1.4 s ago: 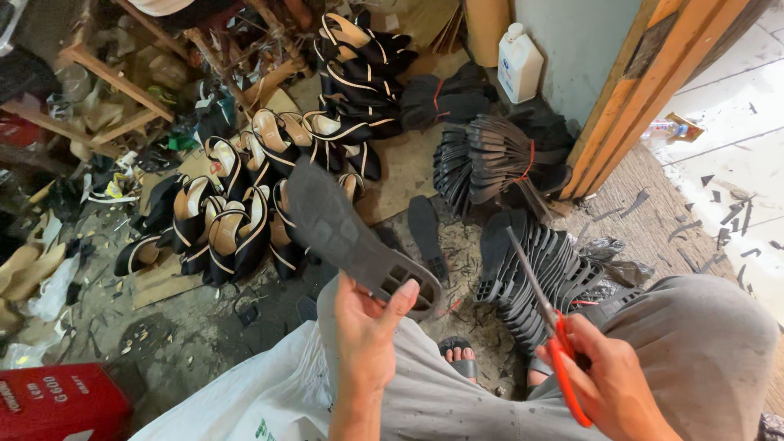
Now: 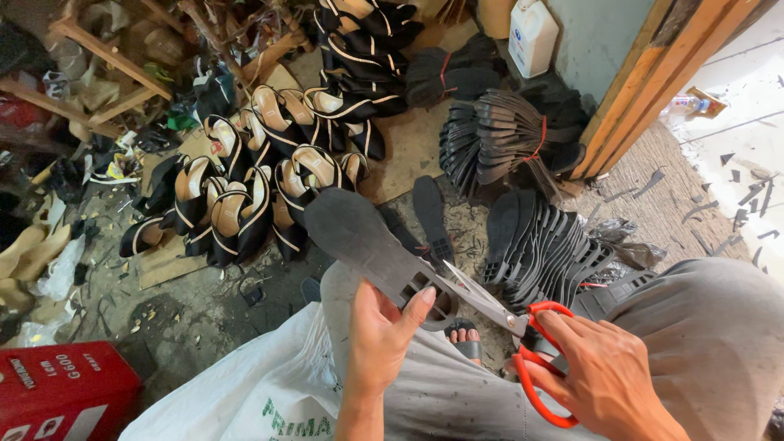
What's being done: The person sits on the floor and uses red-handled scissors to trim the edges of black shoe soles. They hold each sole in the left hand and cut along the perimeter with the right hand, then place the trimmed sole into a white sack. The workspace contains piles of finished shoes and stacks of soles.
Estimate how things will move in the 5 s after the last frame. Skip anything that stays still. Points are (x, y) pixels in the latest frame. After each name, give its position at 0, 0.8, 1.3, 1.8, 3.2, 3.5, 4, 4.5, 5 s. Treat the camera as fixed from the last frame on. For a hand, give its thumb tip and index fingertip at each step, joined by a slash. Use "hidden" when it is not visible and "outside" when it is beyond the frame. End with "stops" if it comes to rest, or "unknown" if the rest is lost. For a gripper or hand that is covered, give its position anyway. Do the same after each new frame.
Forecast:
black rubber shoe sole: (377, 255) (394, 265) (404, 278) (395, 280) (430, 310) (431, 313) (444, 325) (441, 335) (431, 345)
red-handled scissors: (517, 326) (526, 316) (508, 315) (515, 318) (510, 317) (503, 312) (503, 308) (510, 306) (515, 299)
left hand: (429, 295)/(411, 256) (405, 275)/(404, 260) (415, 293)/(414, 287) (393, 288)/(394, 288) (427, 304)/(422, 292) (431, 309)/(423, 292) (445, 316)/(438, 299) (440, 324)/(438, 288) (433, 329)/(437, 275)
right hand: (520, 363)/(540, 320) (525, 349)/(548, 309) (509, 350)/(529, 300) (516, 354)/(537, 309) (507, 353)/(532, 319) (501, 350)/(526, 303) (508, 347)/(531, 306) (517, 344)/(533, 298) (519, 338)/(537, 288)

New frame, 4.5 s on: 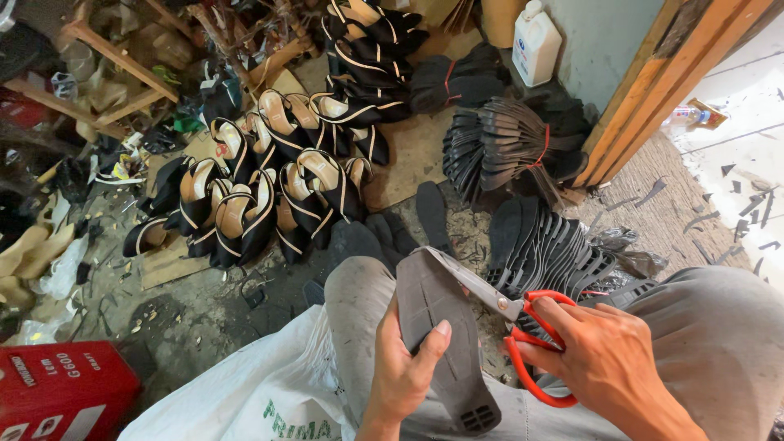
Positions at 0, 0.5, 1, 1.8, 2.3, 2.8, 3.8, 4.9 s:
black rubber shoe sole: (443, 338) (434, 348) (402, 355) (406, 367) (371, 231) (358, 286) (380, 278) (425, 279)
red-handled scissors: (512, 311) (517, 304) (543, 316) (536, 318) (582, 283) (514, 317) (527, 313) (523, 316)
left hand: (443, 327)/(441, 291) (436, 332)/(440, 279) (404, 345)/(423, 286) (406, 365)/(446, 302) (318, 254)/(297, 238) (413, 282)/(353, 249) (425, 296)/(379, 237) (427, 284)/(422, 268)
right hand: (519, 349)/(535, 304) (520, 343)/(539, 294) (559, 363)/(576, 310) (559, 355)/(566, 300) (575, 319)/(603, 282) (512, 351)/(535, 309) (528, 347)/(552, 303) (523, 348)/(546, 308)

